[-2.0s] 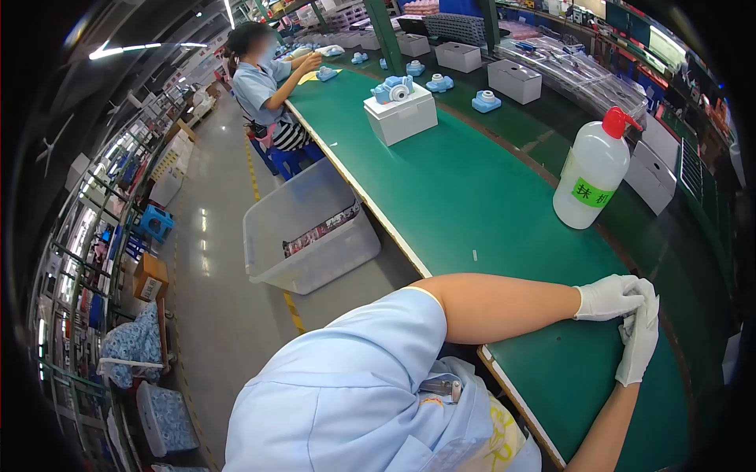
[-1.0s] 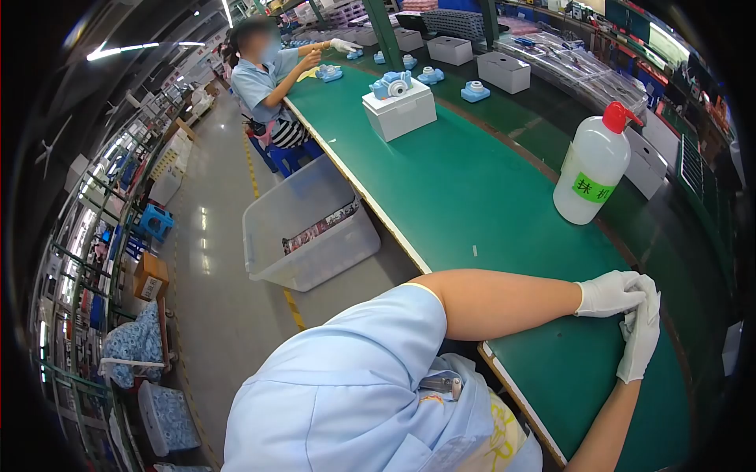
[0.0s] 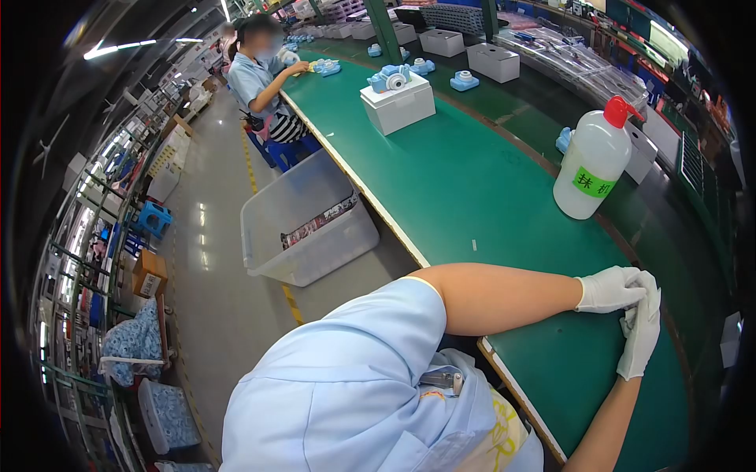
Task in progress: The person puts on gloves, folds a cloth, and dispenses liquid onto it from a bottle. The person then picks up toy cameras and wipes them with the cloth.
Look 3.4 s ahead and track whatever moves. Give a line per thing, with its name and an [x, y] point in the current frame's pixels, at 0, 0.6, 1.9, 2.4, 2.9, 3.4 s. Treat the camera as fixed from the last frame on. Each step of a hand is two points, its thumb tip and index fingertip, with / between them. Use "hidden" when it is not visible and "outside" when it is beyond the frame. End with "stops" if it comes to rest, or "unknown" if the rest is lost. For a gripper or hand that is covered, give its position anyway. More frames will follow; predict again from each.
left hand: [642, 296]/[643, 293] [641, 295]/[643, 293] [638, 277]/[639, 278] [633, 284]/[634, 282] [636, 283]/[636, 285] [637, 284]/[637, 291]
right hand: [648, 289]/[643, 281] [648, 290]/[643, 279] [648, 298]/[643, 285] [648, 296]/[638, 295] stops

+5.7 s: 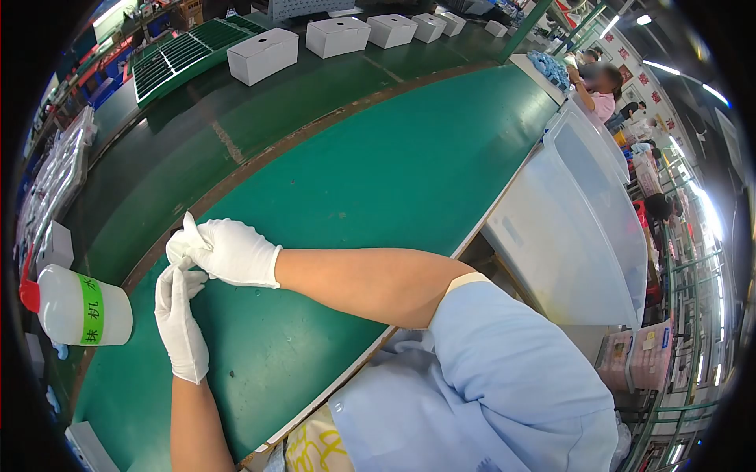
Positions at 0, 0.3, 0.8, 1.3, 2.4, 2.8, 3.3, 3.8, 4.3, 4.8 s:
right hand: [184, 243]/[191, 256] [186, 242]/[191, 253] [187, 239]/[196, 255] [186, 239]/[196, 256] [189, 228]/[198, 259] stops

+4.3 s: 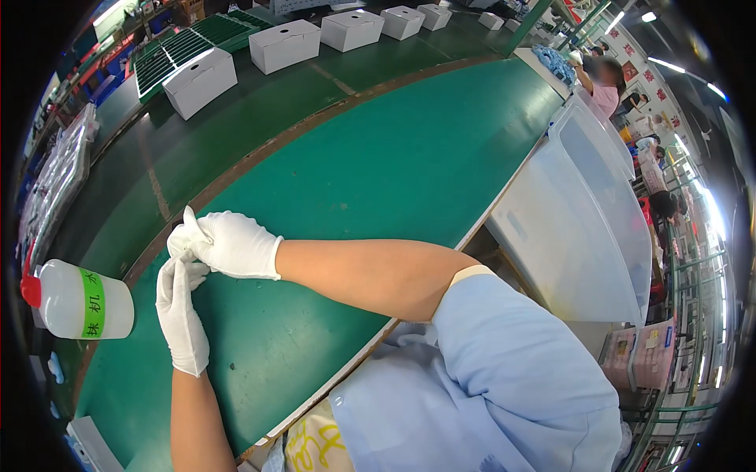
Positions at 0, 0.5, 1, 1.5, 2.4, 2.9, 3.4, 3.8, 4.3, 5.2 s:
white wiping cloth: [185, 237] [186, 237] [186, 238] [186, 237] [185, 238] [185, 238] [185, 239] [185, 239] [181, 239] [186, 255]
right hand: [190, 221]/[199, 250] [190, 224]/[197, 250] [190, 223]/[199, 250] [190, 225]/[196, 248] [188, 227]/[196, 249] [190, 234]/[195, 249] [190, 226]/[198, 248] [191, 228]/[198, 248] [189, 243]/[185, 246] [178, 255]/[180, 244]

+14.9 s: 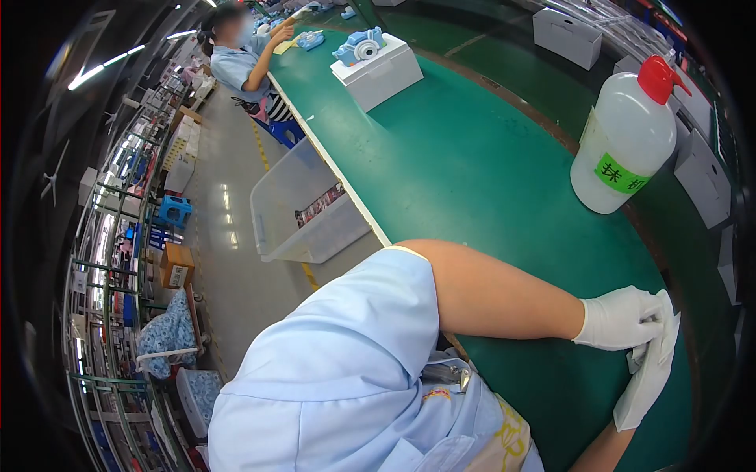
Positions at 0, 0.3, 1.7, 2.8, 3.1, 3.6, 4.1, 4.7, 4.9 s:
white wiping cloth: [663, 326] [663, 325] [657, 314] [672, 327] [662, 356] hidden hidden hidden hidden
left hand: [655, 327]/[647, 330] [655, 327]/[646, 330] [648, 313]/[648, 314] unknown
right hand: [665, 329]/[665, 304] [665, 327]/[667, 303] [652, 319]/[646, 311] [659, 330]/[647, 321] [668, 357]/[645, 360] [669, 385]/[647, 387] [661, 337]/[639, 335] [679, 352]/[651, 337] [671, 364]/[655, 345]

